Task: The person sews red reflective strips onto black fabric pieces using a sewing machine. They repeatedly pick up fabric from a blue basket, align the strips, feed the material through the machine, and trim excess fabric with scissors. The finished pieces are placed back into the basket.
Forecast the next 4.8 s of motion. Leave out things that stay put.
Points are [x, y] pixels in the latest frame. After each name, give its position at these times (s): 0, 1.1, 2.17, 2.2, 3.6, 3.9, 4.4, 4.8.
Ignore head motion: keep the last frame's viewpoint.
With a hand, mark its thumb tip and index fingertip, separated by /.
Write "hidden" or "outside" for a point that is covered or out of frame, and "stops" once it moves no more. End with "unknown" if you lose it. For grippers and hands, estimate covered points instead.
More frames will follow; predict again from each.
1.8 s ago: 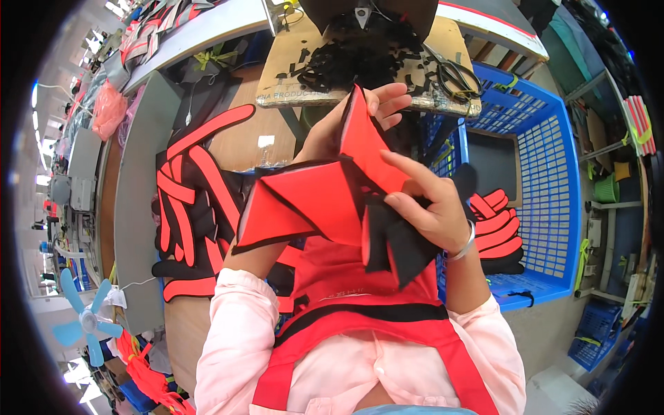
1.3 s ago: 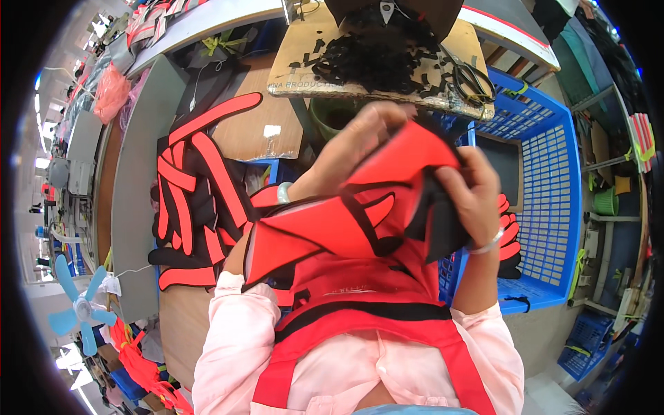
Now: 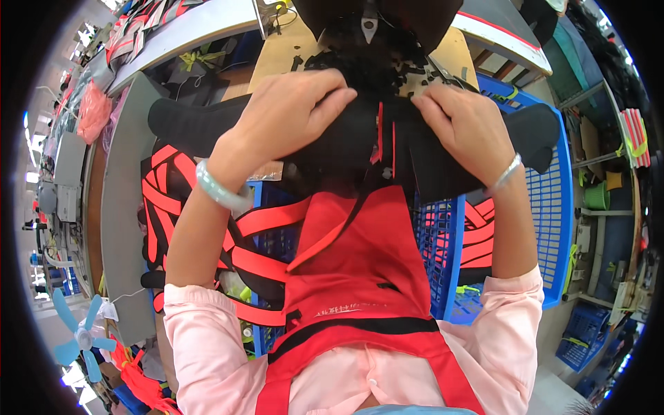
bunch of red and black fabric straps: [405, 145] [439, 105] [387, 220] [398, 225] [419, 105] [419, 95] [422, 89] [418, 93]
red strap with black edging: [223, 124] [286, 92] [306, 211] [309, 214] [363, 150] [363, 143] stops
left hand: [347, 97]/[333, 96] [303, 47]/[296, 52] [286, 127]/[314, 174] [280, 127]/[309, 178] [362, 61]/[360, 65] [364, 52]/[362, 58] [336, 52]/[343, 62] [335, 104]/[333, 92]
right hand: [418, 102]/[435, 109] [443, 66]/[447, 69] [419, 194]/[403, 196] [442, 196]/[428, 198] [406, 59]/[425, 72] [407, 53]/[424, 65] [414, 44]/[426, 57] [409, 45]/[423, 58]

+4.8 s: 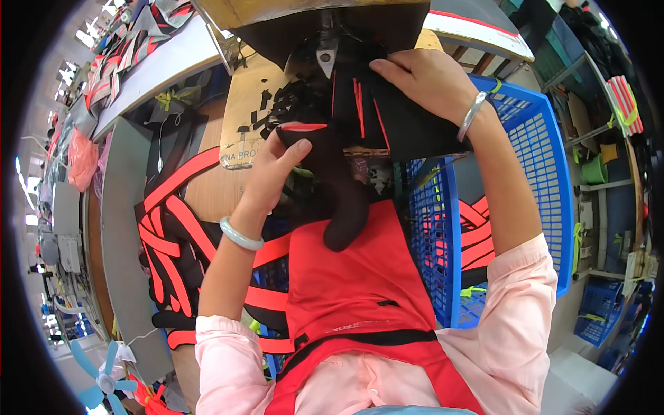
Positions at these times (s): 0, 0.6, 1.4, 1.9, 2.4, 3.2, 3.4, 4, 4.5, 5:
bunch of red and black fabric straps: [394, 116] [415, 153] [427, 314] [415, 317] [403, 196] [392, 119] [388, 112] [497, 259] [489, 242] [489, 242]
red strap with black edging: [340, 182] [336, 177] [325, 234] [287, 259] [263, 154] [261, 108] [257, 99] [230, 196] [271, 192] [274, 165]
left hand: [307, 142]/[306, 125] [366, 171]/[297, 135] [329, 251]/[328, 218] [327, 236]/[325, 221] [285, 117]/[264, 128] [266, 77]/[254, 91] [265, 72]/[249, 88] [220, 164]/[210, 180] [261, 160]/[247, 170] [296, 138]/[275, 137]
right hand: [377, 66]/[396, 75] [388, 84]/[404, 95] [374, 264]/[382, 223] [405, 226]/[417, 224] [391, 104]/[403, 106] [372, 74]/[360, 73] [369, 72]/[361, 68] [486, 226]/[493, 234] [471, 207]/[470, 206] [372, 119]/[365, 111]

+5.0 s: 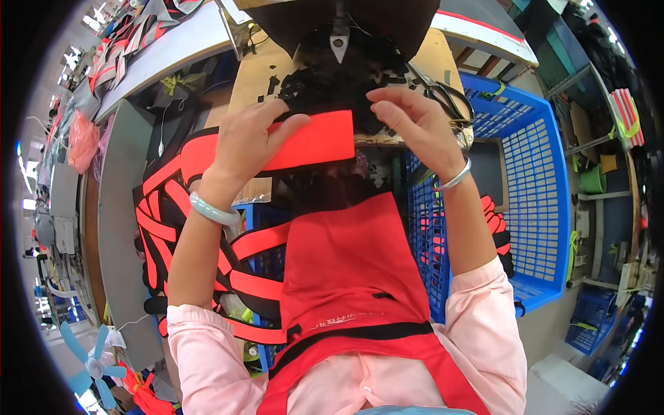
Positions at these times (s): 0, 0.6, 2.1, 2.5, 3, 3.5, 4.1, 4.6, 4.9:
red strap with black edging: [280, 145] [279, 143] [293, 160] [286, 146] [267, 121] [273, 101] [342, 207] [370, 270] [446, 265]
black-handled scissors: [444, 96] [443, 100] [380, 172] [377, 158] [418, 138] [446, 103] stops
left hand: [304, 120]/[283, 118] [307, 118]/[282, 121] [315, 136]/[289, 137] [307, 125]/[286, 122] [290, 98]/[267, 96] [287, 80]/[268, 79] [341, 183]/[331, 182] [436, 230]/[434, 243] [460, 221]/[464, 223]
right hand: [380, 106]/[373, 99] [451, 113]/[463, 107] [368, 192]/[383, 191] [367, 181]/[380, 177] [408, 152]/[420, 151] [443, 113]/[463, 120] [368, 221]/[357, 202] [406, 270]/[397, 248] [475, 279]/[463, 263]

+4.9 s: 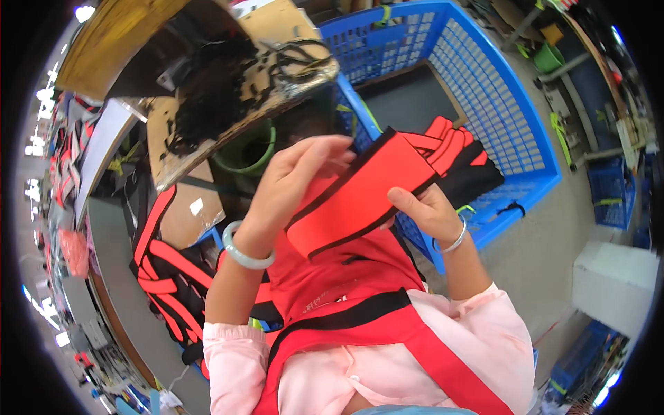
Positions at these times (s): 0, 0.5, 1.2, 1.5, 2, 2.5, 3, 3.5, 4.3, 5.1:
red strap with black edging: [361, 194] [454, 162] [463, 177] [463, 177] hidden hidden hidden hidden hidden hidden
black-handled scissors: [293, 60] [293, 60] [293, 60] [293, 60] [293, 60] [293, 60] [293, 60] [293, 60] [297, 51] [239, 157]
chain of linked red and black straps: [238, 332] [238, 332] [238, 332] [238, 332] [207, 364] [177, 354] [252, 281] [240, 267] [236, 210] [242, 209]
left hand: [320, 143]/[345, 143] [223, 269]/[224, 269] [237, 315]/[233, 315] [244, 328]/[238, 329] [243, 345]/[244, 344] [176, 350]/[167, 351] [262, 281]/[231, 266] [208, 270]/[190, 262] [183, 142]/[189, 139] [208, 135]/[212, 133]
right hand: [391, 193]/[374, 184] [515, 146]/[497, 149] [469, 209]/[477, 193] [437, 219]/[438, 215] [428, 163]/[428, 157] [359, 178]/[358, 169] [218, 266]/[207, 245] [214, 238]/[214, 238] [319, 59]/[330, 48] [259, 198]/[260, 150]

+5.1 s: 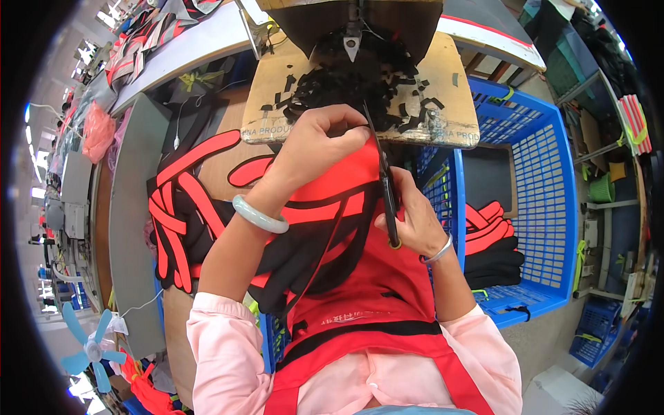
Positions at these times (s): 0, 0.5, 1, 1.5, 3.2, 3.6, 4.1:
black-handled scissors: [385, 176] [418, 165] [449, 99] [444, 96] [444, 117] stops
chain of linked red and black straps: [322, 207] [315, 206] [303, 185] [308, 188] [188, 327] [259, 271] [330, 262]
left hand: [362, 134]/[362, 131] [342, 116]/[341, 115] [332, 64]/[328, 62] [339, 80]/[338, 76] [78, 335]/[74, 324] [186, 289]/[166, 248] [296, 286]/[302, 275]
right hand: [371, 219]/[388, 173] [412, 170]/[418, 159] [447, 112]/[464, 109] [447, 107]/[464, 98] [269, 248]/[261, 218] [293, 281]/[277, 254] [349, 239]/[333, 211]

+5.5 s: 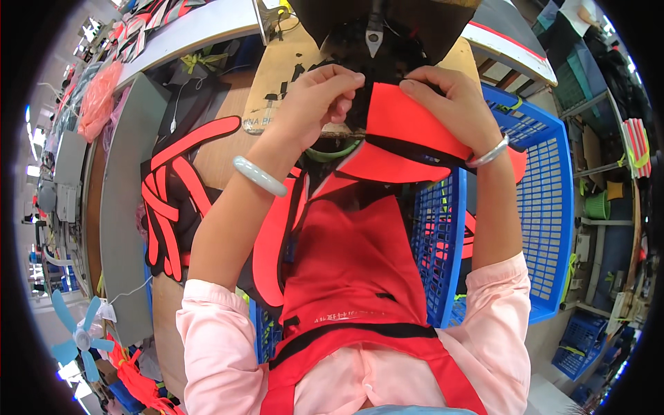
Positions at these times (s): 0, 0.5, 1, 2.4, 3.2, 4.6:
chain of linked red and black straps: [379, 150] [374, 128] [379, 134] [307, 278] [361, 194] [327, 175]
left hand: [360, 76]/[357, 84] [359, 55]/[357, 61] [336, 66]/[338, 69] [282, 262]/[302, 245] [370, 133]/[366, 130] [305, 129]/[320, 108]
right hand: [408, 86]/[409, 86] [402, 67]/[406, 70] [415, 74]/[416, 71] [317, 292]/[320, 257] [428, 135]/[433, 126] [431, 104]/[432, 117]

